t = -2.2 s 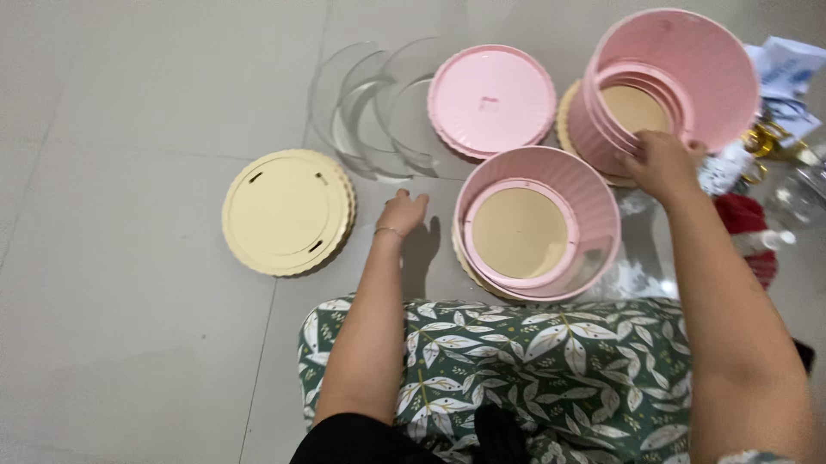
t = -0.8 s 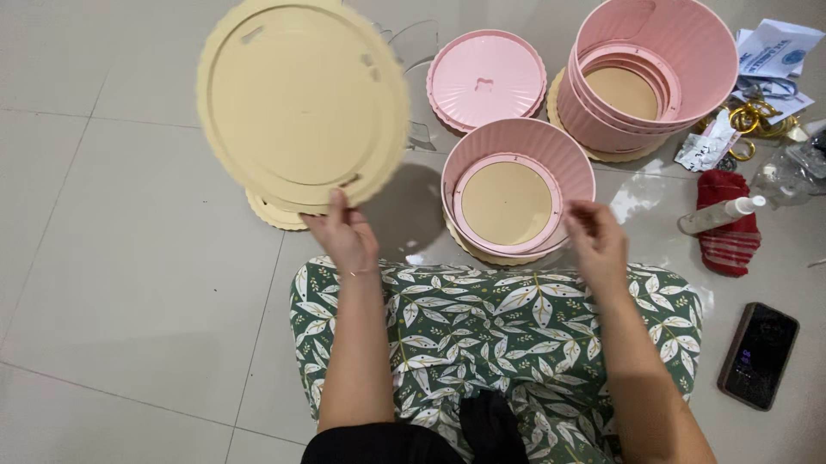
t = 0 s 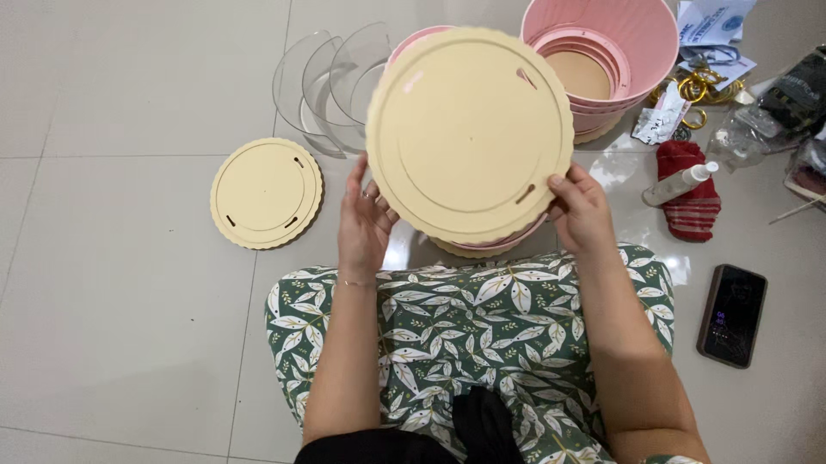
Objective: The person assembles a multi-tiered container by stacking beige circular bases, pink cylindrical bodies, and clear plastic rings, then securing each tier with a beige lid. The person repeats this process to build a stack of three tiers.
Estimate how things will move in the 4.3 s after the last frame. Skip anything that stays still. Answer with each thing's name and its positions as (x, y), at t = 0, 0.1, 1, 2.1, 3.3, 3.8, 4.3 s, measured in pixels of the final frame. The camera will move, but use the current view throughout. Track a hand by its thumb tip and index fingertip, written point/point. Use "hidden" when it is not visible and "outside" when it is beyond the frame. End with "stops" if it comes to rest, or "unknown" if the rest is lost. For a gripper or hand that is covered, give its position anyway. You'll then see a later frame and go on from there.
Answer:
beige scalloped round lid: (470, 137) (476, 140) (573, 184) (493, 179) (476, 177) stops
left hand: (355, 184)/(367, 161) (355, 172)/(373, 148) (544, 303)/(536, 211) (410, 182)/(410, 173) (403, 168)/(403, 170) stops
right hand: (553, 178)/(544, 162) (564, 174)/(554, 153) (577, 174)/(575, 158) (577, 183)/(579, 173) (554, 179)/(555, 179) (553, 184)/(556, 184) (556, 184)/(560, 185)

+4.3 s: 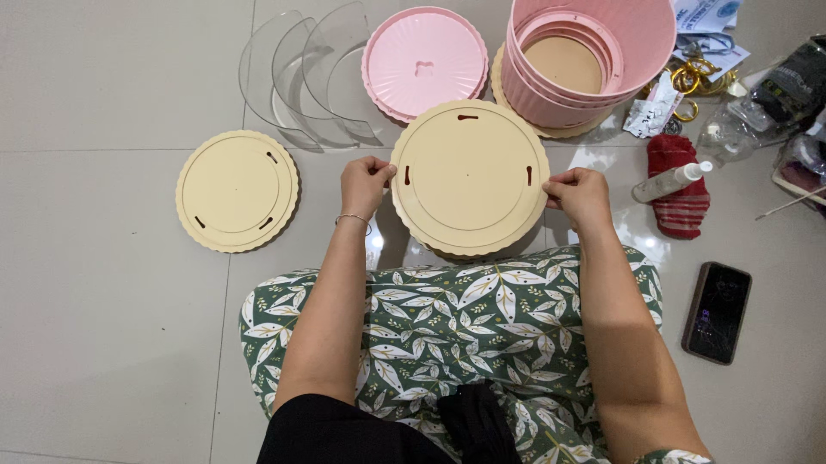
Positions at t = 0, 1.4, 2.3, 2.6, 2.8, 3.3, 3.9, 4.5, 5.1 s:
beige scalloped round lid: (469, 177) (460, 170) (462, 172) (458, 173) (453, 174) (426, 140) (393, 109) (387, 98) (386, 100)
pink container tier with beige base: hidden hidden hidden hidden hidden (457, 223) (420, 181) (408, 159) (400, 158)
left hand: (393, 167)/(391, 170) (386, 155)/(385, 154) (426, 171)/(389, 141) (482, 210)/(465, 170) (504, 253)/(503, 205) (450, 209)/(458, 175) (403, 166)/(416, 136) (400, 145)/(409, 118) (406, 153)/(405, 115)
right hand: (546, 183)/(550, 183) (532, 181)/(534, 174) (527, 193)/(532, 175) (518, 202)/(530, 188) (514, 206)/(525, 189) (495, 191)/(522, 159) (450, 164)/(434, 127) (436, 151)/(420, 114) (423, 145)/(414, 114)

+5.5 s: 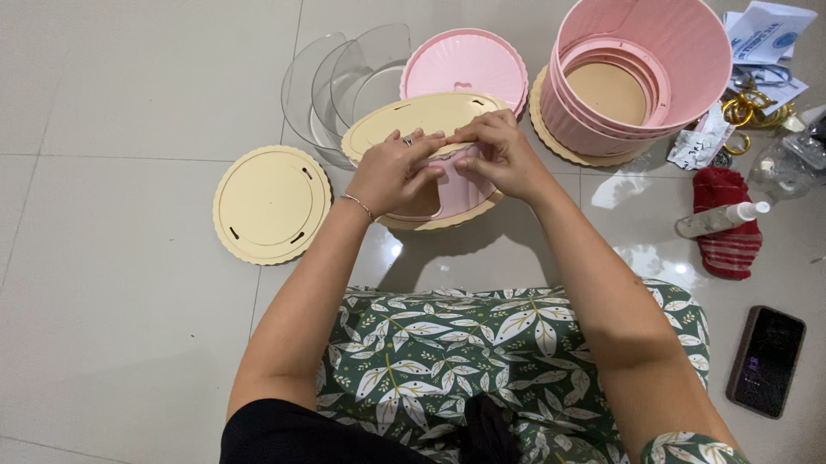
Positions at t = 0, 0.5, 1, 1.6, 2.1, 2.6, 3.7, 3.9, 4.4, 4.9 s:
beige scalloped round lid: (425, 126) (452, 163) (473, 182) (488, 177) (508, 181) (517, 158) (514, 129) (509, 126) (505, 124) (479, 130)
pink container tier with beige base: (439, 188) (445, 230) (475, 258) (485, 253) (475, 249) (501, 235) (509, 193) (511, 187) (506, 179) (478, 191)
left hand: (439, 177)/(441, 147) (493, 225)/(489, 191) (473, 198)/(461, 169) (446, 224)/(445, 223) (441, 229)/(435, 199) (473, 216)/(484, 192) (491, 165)/(497, 143) (488, 152)/(494, 137) (465, 157)/(460, 118) (420, 145)/(398, 133)
right hand: (457, 169)/(453, 142) (512, 214)/(503, 194) (542, 231)/(537, 216) (572, 179)/(586, 162) (486, 265)/(488, 220) (516, 225)/(509, 200) (535, 166)/(525, 143) (531, 154)/(519, 136) (514, 147)/(505, 130) (447, 176)/(448, 154)

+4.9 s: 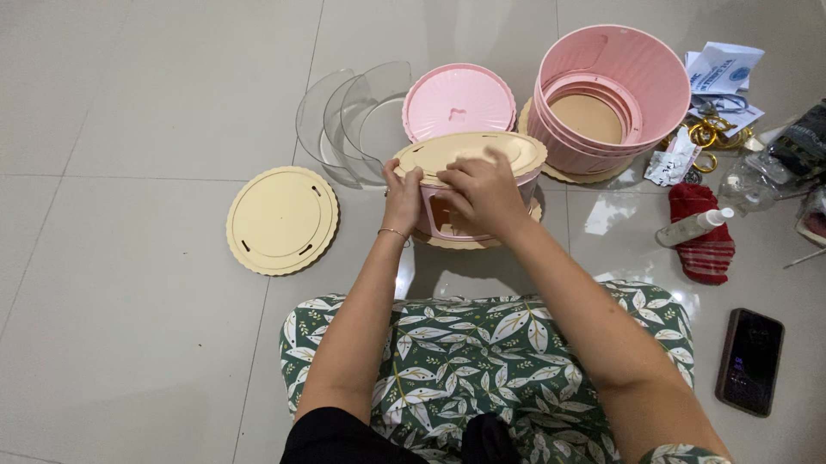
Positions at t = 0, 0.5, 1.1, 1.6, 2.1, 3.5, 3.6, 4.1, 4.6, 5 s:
beige scalloped round lid: (470, 156) (464, 155) (449, 163) (468, 196) (471, 215) (481, 221) (483, 223) (486, 220) (493, 222) (493, 222)
pink container tier with beige base: (470, 210) (470, 205) (454, 214) (464, 268) (454, 286) hidden hidden hidden hidden hidden
pink ribbed cylindrical body: (613, 88) (613, 88) (613, 88) (613, 88) (613, 88) (604, 94) (600, 97) (613, 78) (586, 113) (501, 218)
left hand: (416, 169)/(395, 159) (398, 168)/(392, 158) (378, 171)/(384, 167) (394, 191)/(400, 163) (412, 199)/(418, 182) (434, 201)/(420, 200) (435, 202)/(421, 201) (436, 201)/(424, 199) (428, 188)/(415, 176) (360, 175)/(417, 172)
right hand: (442, 196)/(442, 177) (466, 229)/(514, 204) (492, 232)/(523, 202) (558, 204)/(533, 204) (522, 234)/(529, 220) (589, 164)/(611, 129) (593, 161)/(593, 143) (597, 139)/(600, 137) (599, 214)/(594, 210) (571, 285)/(561, 277)

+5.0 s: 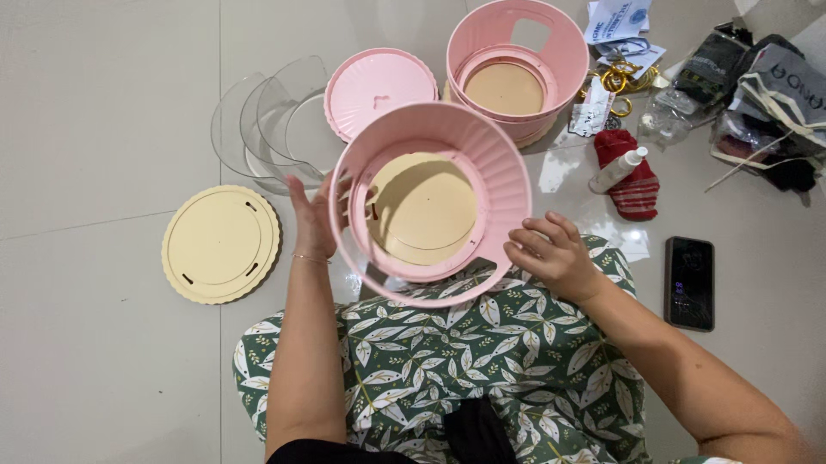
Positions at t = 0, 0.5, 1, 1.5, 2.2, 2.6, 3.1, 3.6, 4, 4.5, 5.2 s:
pink ribbed cylindrical body: (430, 204) (425, 190) (432, 194) (456, 192) (435, 189) (440, 187) (437, 185) (444, 182) (449, 178) (444, 177) (436, 181)
left hand: (285, 182)/(350, 166) (340, 203)/(353, 194) (342, 197)/(366, 192) (363, 220)/(382, 207) (347, 205)/(367, 201) (354, 194)/(362, 203) (350, 190)/(363, 193) (356, 189)/(380, 206) (384, 230)/(374, 204) (390, 213)/(364, 186) (381, 202)/(368, 201)
right hand: (521, 253)/(509, 247) (530, 217)/(517, 199) (521, 194)/(508, 174) (558, 190)/(519, 155) (530, 161)/(503, 151) (530, 158)/(505, 148) (527, 157)/(511, 163) (534, 152)/(520, 161) (533, 148)/(519, 159) (499, 137)/(513, 116) (502, 140)/(514, 132)

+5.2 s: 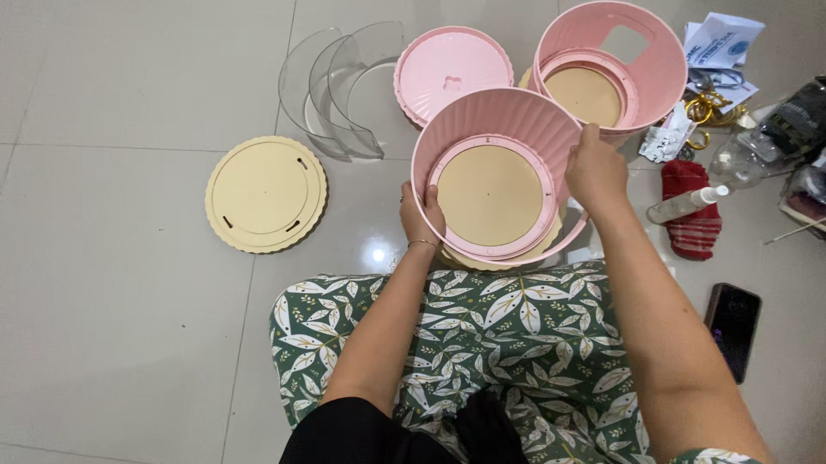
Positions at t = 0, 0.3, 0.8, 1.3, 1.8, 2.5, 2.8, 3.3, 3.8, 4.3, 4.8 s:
beige scalloped round lid: (489, 195) (493, 193) (490, 194) (491, 200) (493, 198) (493, 206) (494, 215) stops
pink ribbed cylindrical body: (501, 177) (502, 173) (505, 178) (507, 186) (506, 182) (507, 191) (508, 204) (505, 215) (514, 209) (518, 206) (507, 217)
left hand: (433, 187)/(419, 184) (437, 175)/(419, 182) (440, 177)/(429, 163) (439, 178)/(429, 171) (443, 179)/(431, 166) (443, 187)/(432, 184) (425, 165)/(434, 156) (440, 170)/(457, 154) (436, 170)/(440, 165) (370, 138)/(357, 129) (347, 120)/(326, 111)
right hand: (573, 147)/(587, 141) (582, 156)/(596, 154) (530, 117)/(554, 74) (482, 109)/(502, 105) (536, 124)/(552, 98) (568, 153)/(583, 146) (493, 149)/(491, 93) (450, 158)/(461, 144) (500, 155)/(501, 103) (600, 180)/(588, 171) (593, 182)/(587, 181)

